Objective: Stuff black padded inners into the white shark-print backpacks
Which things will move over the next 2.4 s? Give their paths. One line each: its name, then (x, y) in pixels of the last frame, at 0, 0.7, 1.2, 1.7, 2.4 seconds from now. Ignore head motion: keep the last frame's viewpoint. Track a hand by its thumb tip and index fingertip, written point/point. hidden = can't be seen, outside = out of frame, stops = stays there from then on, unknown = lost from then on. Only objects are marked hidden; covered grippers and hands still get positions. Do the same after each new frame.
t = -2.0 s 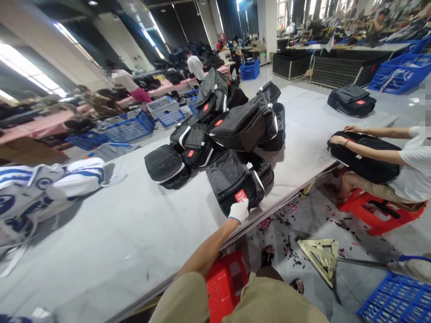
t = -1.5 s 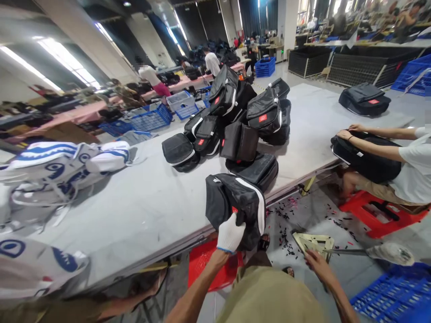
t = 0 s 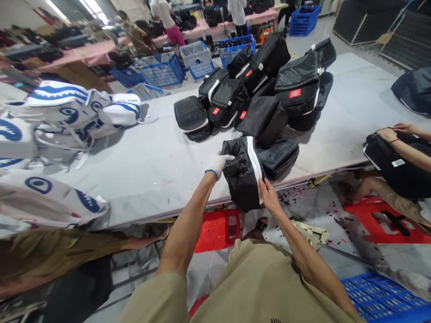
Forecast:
black-lined white NEW YORK backpack: (244, 172) (250, 178) (243, 195) (248, 193) (310, 235)
left hand: (236, 155)/(231, 152) (232, 171)/(234, 164) (231, 182)/(229, 178) (231, 178)/(228, 177) (328, 211)/(321, 206)
right hand: (259, 182)/(255, 179) (277, 176)/(276, 185) (262, 187)/(266, 188) unknown

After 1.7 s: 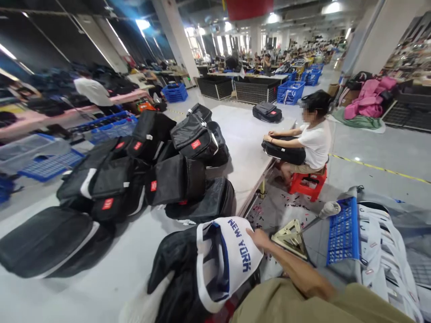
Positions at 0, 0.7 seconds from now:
black-lined white NEW YORK backpack: (205, 266) (272, 247)
left hand: (172, 274)/(170, 274) (266, 217)/(265, 215)

